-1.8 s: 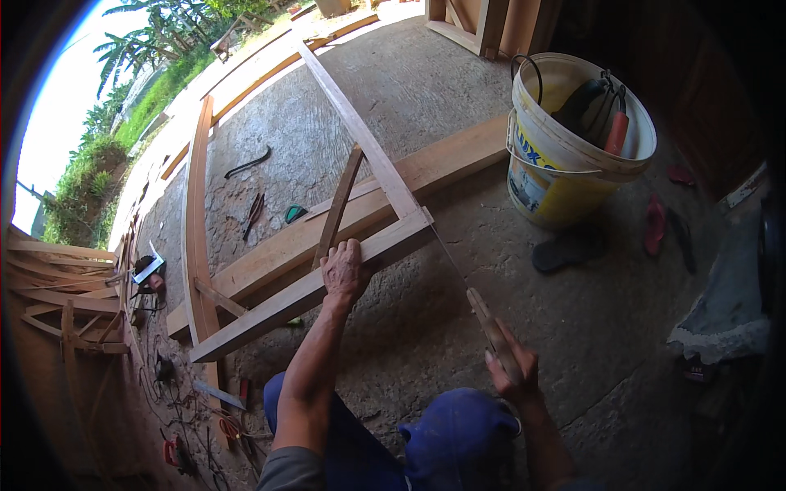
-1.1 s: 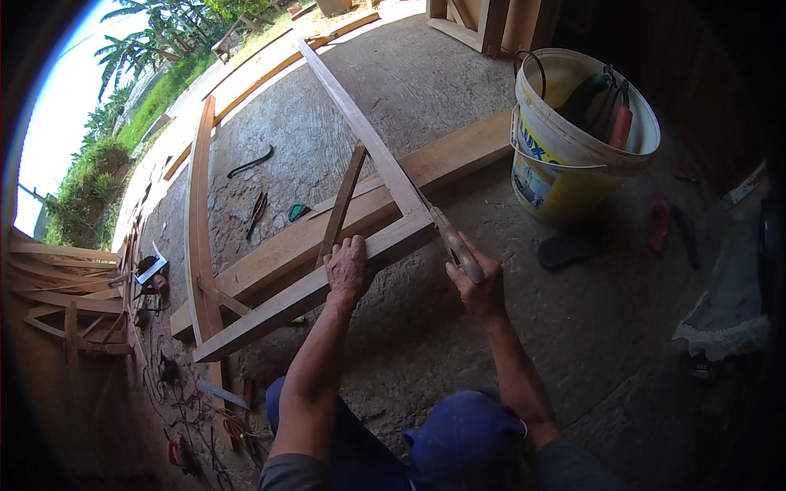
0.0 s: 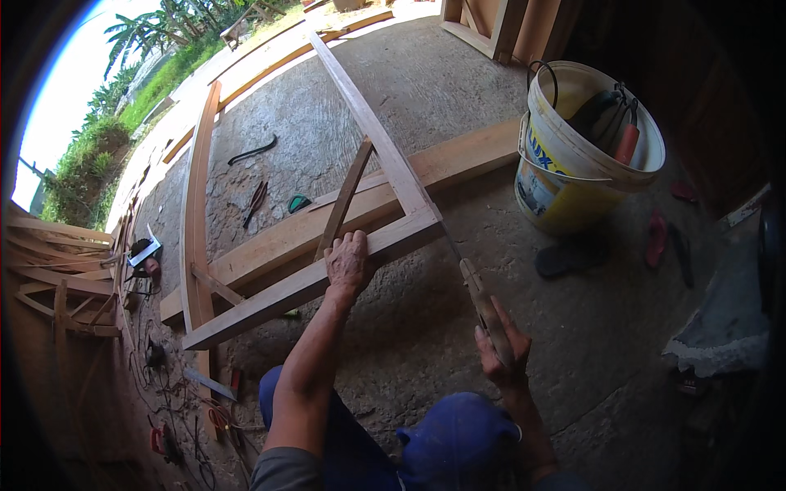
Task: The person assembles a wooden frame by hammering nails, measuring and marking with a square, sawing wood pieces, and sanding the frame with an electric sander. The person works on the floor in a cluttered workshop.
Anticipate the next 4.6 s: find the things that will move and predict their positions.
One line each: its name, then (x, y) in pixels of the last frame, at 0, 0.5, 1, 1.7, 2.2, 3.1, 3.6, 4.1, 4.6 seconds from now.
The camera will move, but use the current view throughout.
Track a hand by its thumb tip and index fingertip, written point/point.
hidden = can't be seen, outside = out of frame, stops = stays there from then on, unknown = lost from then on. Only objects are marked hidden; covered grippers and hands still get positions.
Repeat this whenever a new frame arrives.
hand saw with wooden handle: (464, 264) (503, 228) (468, 196) (272, 157) (258, 179) (197, 267) (196, 270) (179, 331) (217, 395)
wooden frame with diagonal braces: (313, 281) (317, 278) (297, 286) (266, 306) (266, 306) (320, 286) (332, 269) (328, 268) (339, 263)
left hand: (376, 254)/(361, 244) (382, 258)/(364, 245) (356, 279)/(349, 245) (245, 420)/(219, 419) (248, 452)/(244, 446) (203, 329)/(209, 339) (236, 313)/(247, 322) (239, 316)/(248, 320) (245, 310)/(253, 314)
right hand: (480, 331)/(492, 298) (532, 276)/(525, 277) (528, 301)/(524, 299) (396, 241)/(380, 245) (299, 345)/(307, 336) (214, 334)/(220, 298) (211, 324)/(220, 294) (194, 385)/(197, 355) (228, 457)/(233, 436)

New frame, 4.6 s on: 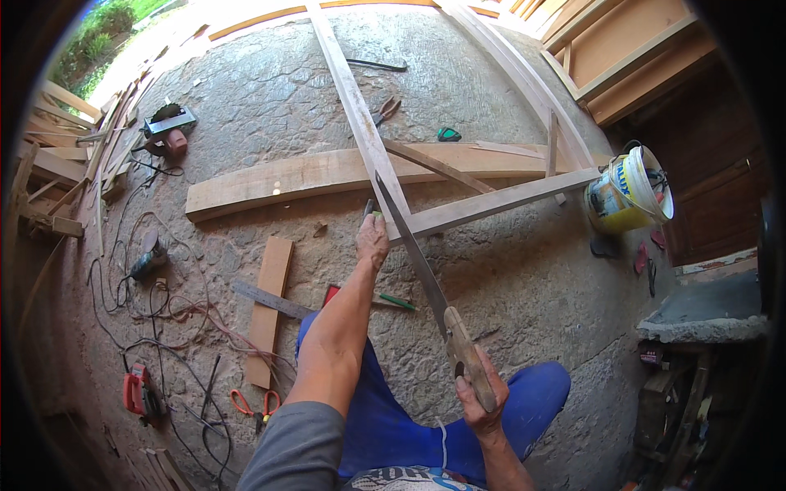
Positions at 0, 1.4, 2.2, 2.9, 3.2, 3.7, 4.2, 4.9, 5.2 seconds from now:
hand saw with wooden handle: (440, 301) (445, 323) (437, 307) (438, 314) (422, 259) (406, 255) (413, 259) (434, 256) (406, 248)
left hand: (380, 216)/(379, 223) (366, 208)/(359, 222) (368, 210)/(362, 224) (364, 207)/(359, 221) (366, 206)/(360, 220) (353, 206)/(358, 218) (371, 219)/(368, 226) (379, 206)/(375, 215) (398, 224)/(403, 235)
right hand: (458, 381)/(475, 347) (449, 392)/(461, 368) (441, 370)/(453, 345) (446, 379)/(460, 352) (425, 326)/(440, 297) (412, 313)/(424, 280) (419, 315)/(431, 286) (434, 307)/(445, 283) (401, 283)/(412, 248)

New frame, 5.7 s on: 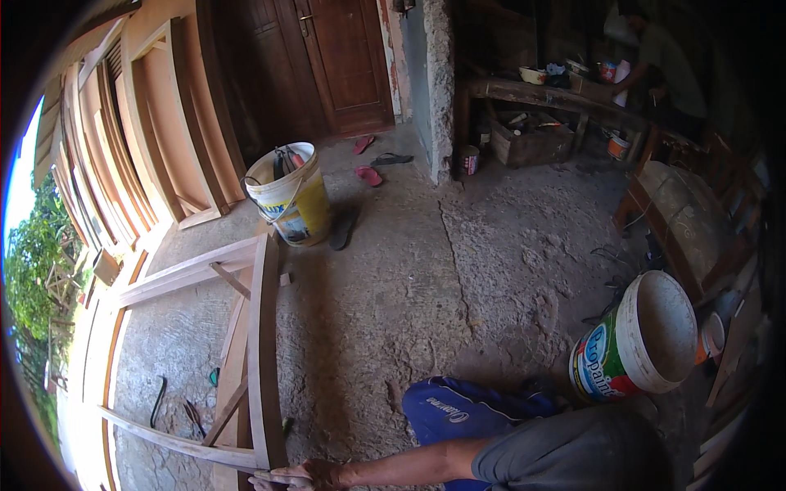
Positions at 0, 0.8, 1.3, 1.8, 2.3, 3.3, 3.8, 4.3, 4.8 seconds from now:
hand saw with wooden handle: (270, 476) (332, 462) (343, 455) (346, 456) (349, 452) (357, 456) (364, 450) (362, 451) (383, 450)
wooden frame with diagonal braces: (263, 356) (256, 375) (256, 378) stops
left hand: (269, 446)/(287, 442) (252, 476)/(270, 476) (253, 475)/(271, 476) stops
right hand: (294, 490)/(267, 469) (368, 479)/(343, 468) (382, 473)/(357, 462) (387, 473)/(361, 462) (394, 468)/(367, 458) (405, 469)/(378, 462) (410, 463)/(382, 453) (410, 465)/(382, 454) (415, 465)/(389, 460)

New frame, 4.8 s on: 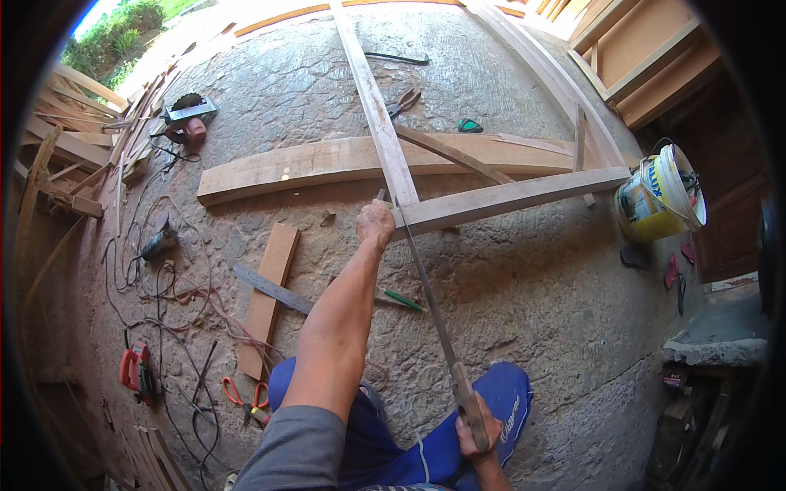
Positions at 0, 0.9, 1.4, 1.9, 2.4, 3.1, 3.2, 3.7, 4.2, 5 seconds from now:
hand saw with wooden handle: (447, 346) (429, 277) (423, 290) (433, 237) (524, 314) (544, 320) (533, 314) (509, 317) stops
wooden frame with diagonal braces: (511, 196) (513, 193) (512, 189) (526, 197) (533, 196) (553, 199) (553, 199) (541, 192) (511, 207) (452, 187)
left hand: (377, 196)/(377, 212) (379, 195)/(375, 209) (386, 199)/(383, 209) (393, 197)/(385, 202) (388, 230)/(389, 217) (351, 300)/(346, 275) (371, 276)/(368, 248) (434, 211)/(434, 198) (374, 223)/(379, 211) (335, 322)/(349, 300)
right hand: (454, 403)/(464, 379) (437, 344)/(444, 314) (442, 353)/(453, 324) (440, 312)/(454, 278) (506, 412)/(532, 382) (466, 366)/(469, 342) (462, 361)/(460, 338) (428, 371)/(423, 343) (440, 361)/(450, 337) (516, 392)/(539, 381)

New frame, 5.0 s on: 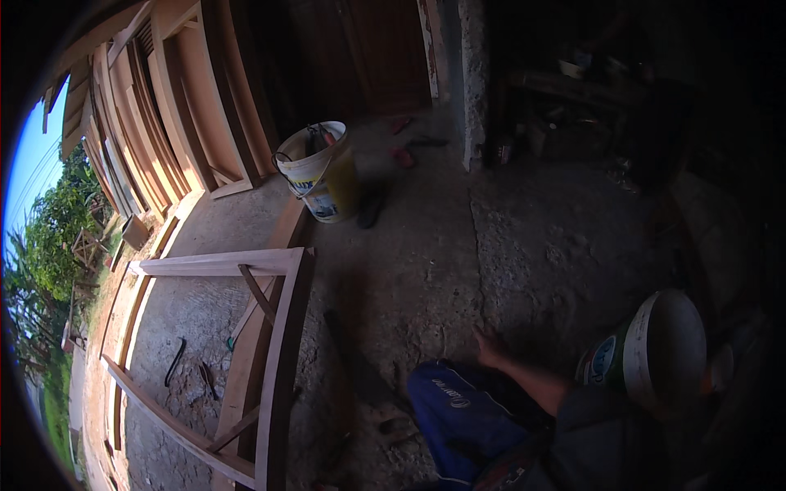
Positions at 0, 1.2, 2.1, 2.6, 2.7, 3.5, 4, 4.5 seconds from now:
wooden frame with diagonal braces: (280, 374) (336, 365) stops
left hand: outside/(300, 483) outside outside outside outside outside outside outside
right hand: (482, 351)/(478, 327) (425, 420)/(425, 403) (347, 328)/(351, 324) (453, 215)/(455, 214) (384, 247)/(396, 235) (227, 416)/(248, 406) (191, 459)/(203, 451) outside

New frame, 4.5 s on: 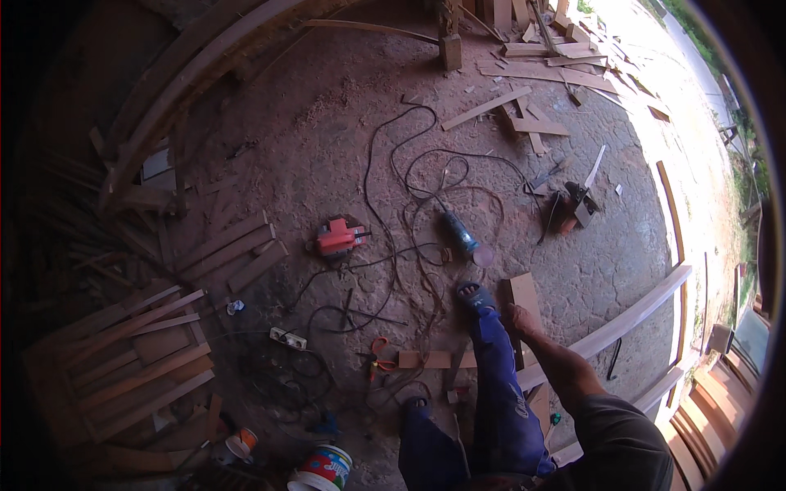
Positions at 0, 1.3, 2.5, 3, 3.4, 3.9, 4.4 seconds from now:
teal corded disc sander (angle grinder): (463, 236) (454, 374) outside outside outside (583, 481) (554, 439)
left hand: (385, 483)/(390, 483) (395, 422)/(412, 402) outside outside outside outside outside
right hand: (498, 318)/(502, 308) (422, 483)/(373, 453) (446, 228)/(449, 225) (334, 427)/(311, 449) (347, 391)/(346, 377) (381, 370)/(363, 364) (554, 287)/(531, 259)

